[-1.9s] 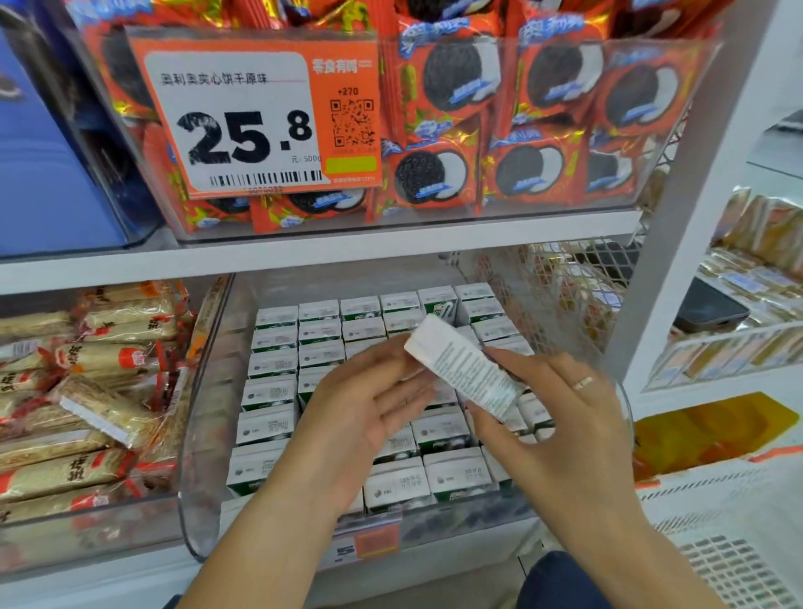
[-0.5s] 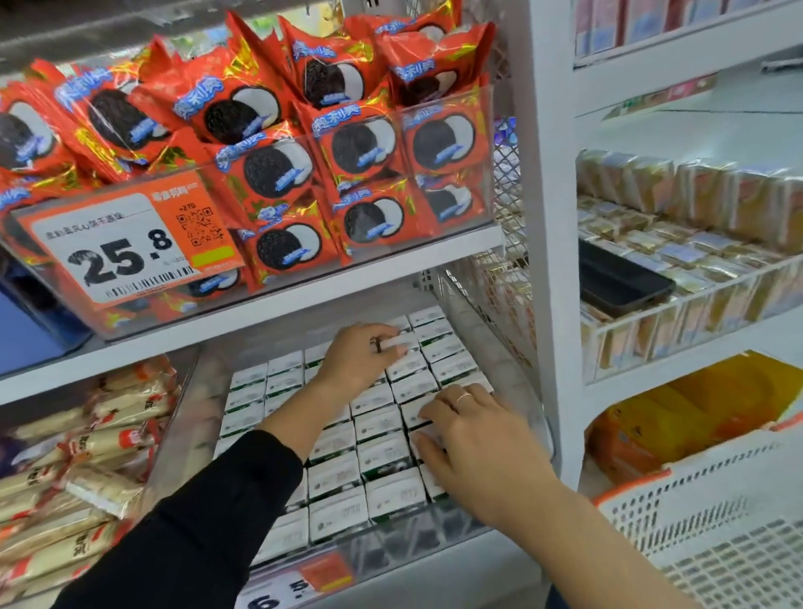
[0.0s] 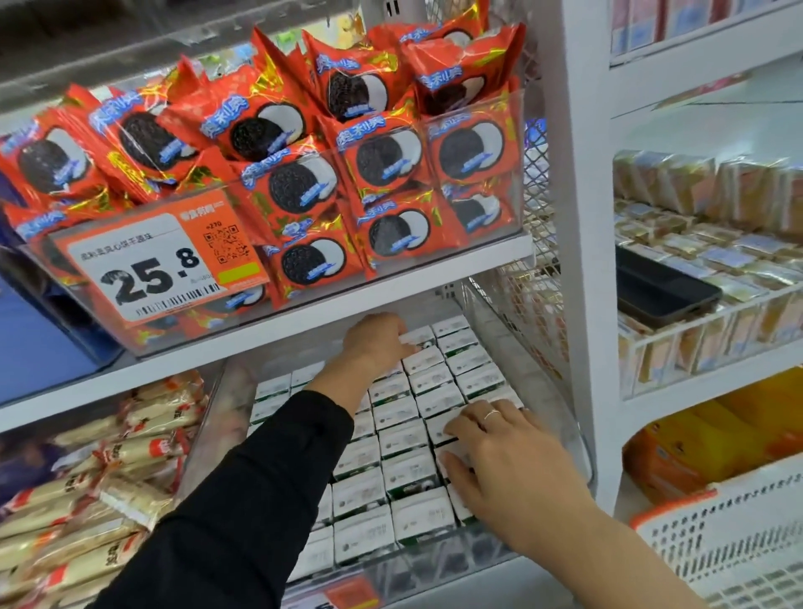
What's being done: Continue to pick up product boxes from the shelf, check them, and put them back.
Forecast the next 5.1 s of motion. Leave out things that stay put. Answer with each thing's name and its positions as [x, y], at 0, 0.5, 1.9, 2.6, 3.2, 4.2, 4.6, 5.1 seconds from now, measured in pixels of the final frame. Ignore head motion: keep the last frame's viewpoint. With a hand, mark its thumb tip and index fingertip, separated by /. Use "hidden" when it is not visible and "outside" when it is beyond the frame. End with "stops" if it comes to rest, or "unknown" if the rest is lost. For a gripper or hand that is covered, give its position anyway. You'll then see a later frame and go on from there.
small grape juice carton: [415, 337] [397, 338] [384, 413] [386, 410] [400, 412] [388, 445] [381, 454] [385, 448]
left hand: [415, 343]/[400, 328] [386, 333]/[379, 320] [322, 385]/[371, 391] [321, 388]/[377, 395] [363, 422]/[394, 396] [413, 479]/[406, 398] [409, 478]/[406, 411] [407, 478]/[412, 423]
right hand: [439, 445]/[439, 424] [439, 422]/[437, 389] [370, 467]/[401, 387] [380, 453]/[402, 394] [415, 416]/[436, 376] [383, 495]/[378, 402] [364, 515]/[376, 410] [361, 503]/[369, 402]

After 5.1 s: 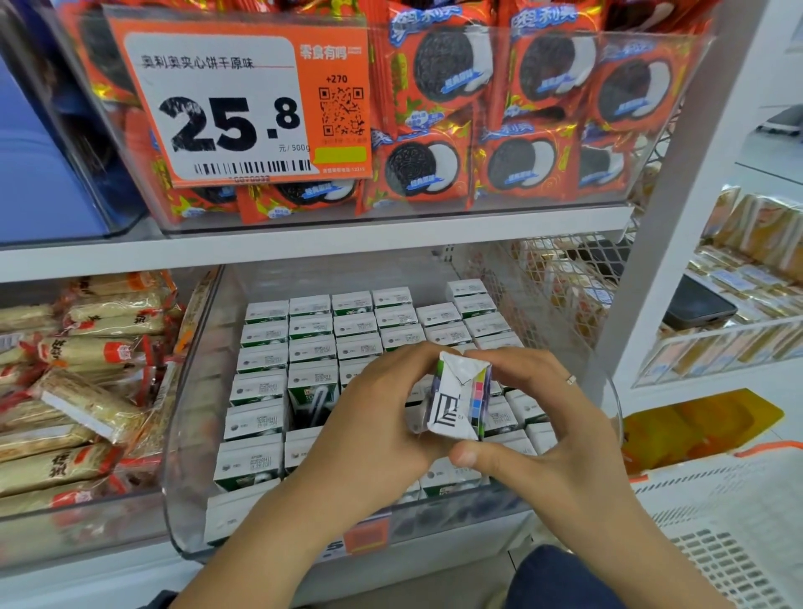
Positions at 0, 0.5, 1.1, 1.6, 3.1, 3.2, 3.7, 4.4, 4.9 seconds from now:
small grape juice carton: [458, 396] [438, 381] [442, 369] [437, 362] [463, 282] [454, 276] [446, 280] [446, 294] hidden
left hand: [461, 430]/[481, 375] [434, 417]/[449, 323] [422, 391]/[408, 286] [434, 355]/[435, 324] [445, 298]/[437, 265] [442, 289]/[434, 263] [435, 292]/[430, 257] [427, 287]/[425, 291] [454, 282]/[463, 274]
right hand: [448, 448]/[463, 344] [459, 403]/[451, 338] [494, 378]/[472, 359] [490, 377]/[474, 325] [469, 400]/[467, 356] [471, 405]/[464, 364] [479, 400]/[467, 373] [503, 394]/[483, 382] [566, 342]/[563, 305]

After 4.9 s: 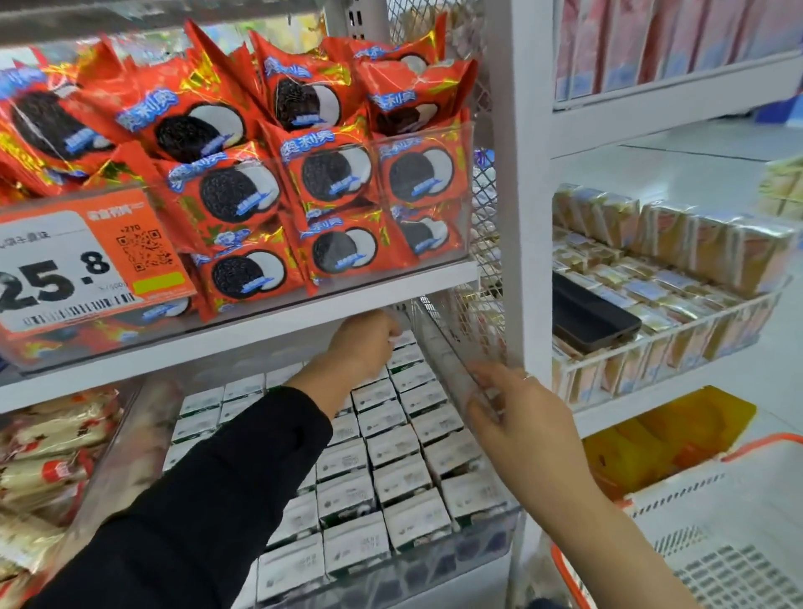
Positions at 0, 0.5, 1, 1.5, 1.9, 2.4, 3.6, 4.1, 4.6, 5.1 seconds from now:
small grape juice carton: [401, 338] [403, 338] [362, 342] [334, 427] [313, 439] [317, 438] [300, 449] [295, 457] [281, 439] [314, 433]
left hand: [384, 337]/[395, 327] [389, 339]/[389, 329] [338, 332]/[343, 318] [298, 402]/[314, 393] [288, 429]/[292, 386] [285, 434]/[281, 386] [298, 449]/[272, 418] [275, 445]/[289, 380] [262, 415]/[296, 403] [282, 428]/[304, 396]
right hand: [463, 390]/[459, 352] [463, 378]/[459, 340] [454, 396]/[459, 353] [325, 486]/[343, 391] [322, 480]/[325, 399] [322, 480]/[331, 392] [283, 506]/[325, 409] [292, 488]/[304, 402] [275, 499]/[299, 415] [332, 492]/[317, 401]

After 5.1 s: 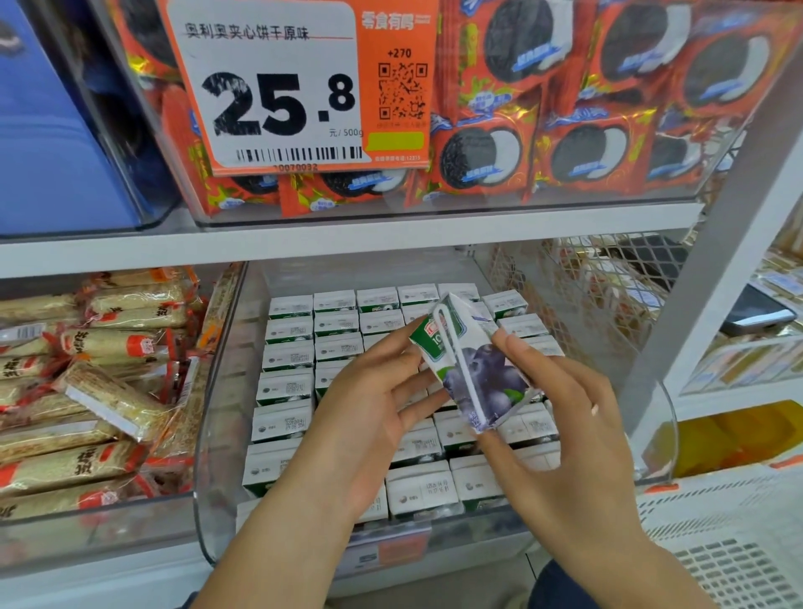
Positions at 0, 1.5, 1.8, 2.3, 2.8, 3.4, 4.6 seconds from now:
small grape juice carton: [472, 362] [504, 372] [495, 379] [495, 397] [492, 408] [467, 355] [493, 369]
left hand: [426, 349]/[448, 321] [512, 436]/[481, 330] [471, 406]/[473, 327] [509, 447]/[536, 381] [499, 446]/[522, 391] [518, 425]/[485, 309] [520, 423]/[473, 334]
right hand: [480, 425]/[503, 327] [536, 422]/[536, 320] [523, 419]/[544, 307] [483, 445]/[523, 330] [476, 451]/[518, 329] [545, 388]/[504, 365] [536, 389]/[518, 344]

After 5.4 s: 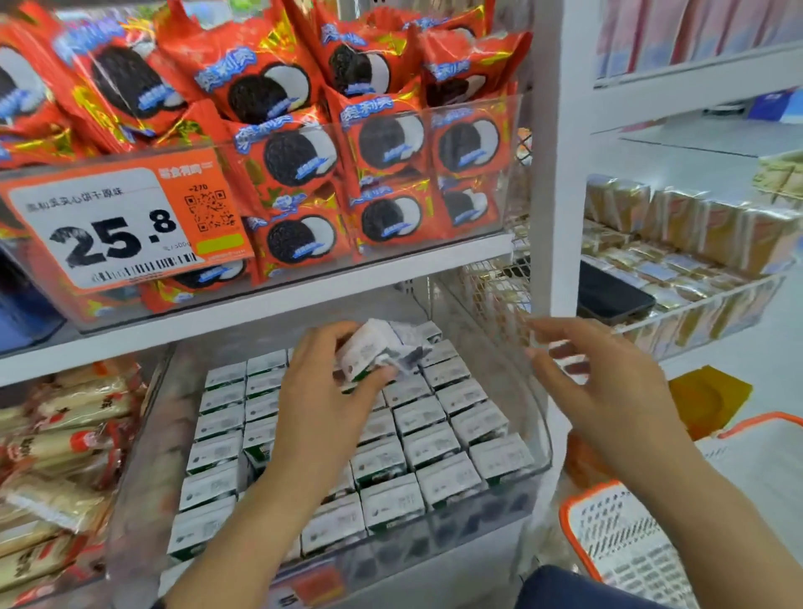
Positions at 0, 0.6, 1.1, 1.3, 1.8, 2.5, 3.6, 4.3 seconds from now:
small grape juice carton: [383, 350] [402, 303] [417, 322] stops
small grape juice carton: [427, 333] [427, 333] [427, 333] [424, 332] [413, 311] [362, 403] [368, 402] [342, 418]
left hand: [395, 366]/[378, 336] [409, 311]/[407, 281] [426, 330]/[419, 322] [426, 334]/[408, 323] [397, 299]/[387, 305] [304, 384]/[339, 380] [331, 415]/[334, 369] [336, 435]/[327, 367]
right hand: [525, 349]/[518, 321] [503, 366]/[504, 379] [501, 361]/[495, 368] [501, 361]/[495, 366] [504, 362]/[502, 349] [339, 456]/[357, 376] [346, 454]/[376, 381] [347, 451]/[353, 399]

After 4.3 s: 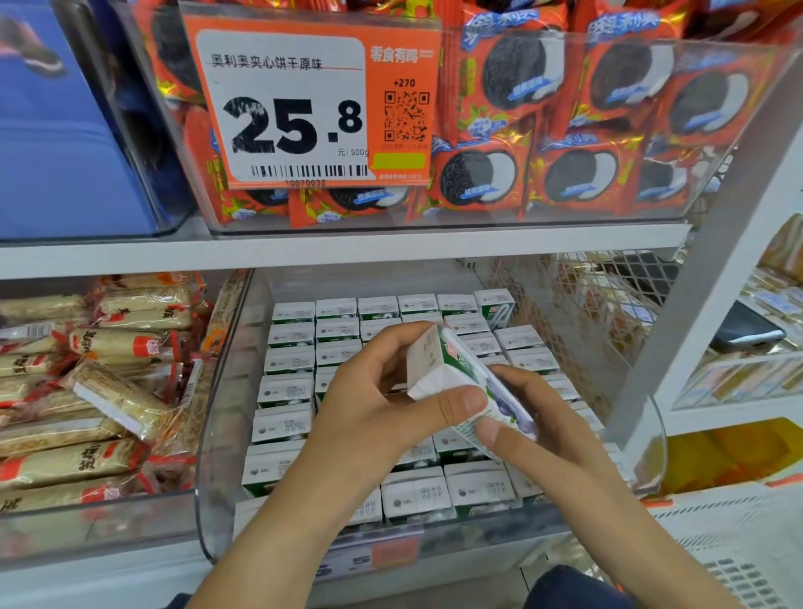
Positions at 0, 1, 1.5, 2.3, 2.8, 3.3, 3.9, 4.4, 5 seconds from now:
small grape juice carton: [467, 392] [501, 410] [496, 402] [503, 382] [503, 376] [499, 383] [515, 374] [568, 377] [511, 287]
left hand: [487, 413]/[462, 332] [517, 488]/[502, 388] [510, 460]/[503, 361] [512, 451]/[473, 353] [467, 405]/[467, 326] [477, 428]/[466, 342] [503, 405]/[513, 342] [578, 390]/[589, 346] [523, 279]/[502, 248]
right hand: [474, 429]/[470, 372] [492, 454]/[497, 374] [476, 449]/[494, 353] [578, 369]/[533, 367] [547, 390]/[535, 329] [549, 389]/[524, 364] [552, 388]/[524, 364] [548, 415]/[566, 337] [636, 371]/[617, 382]

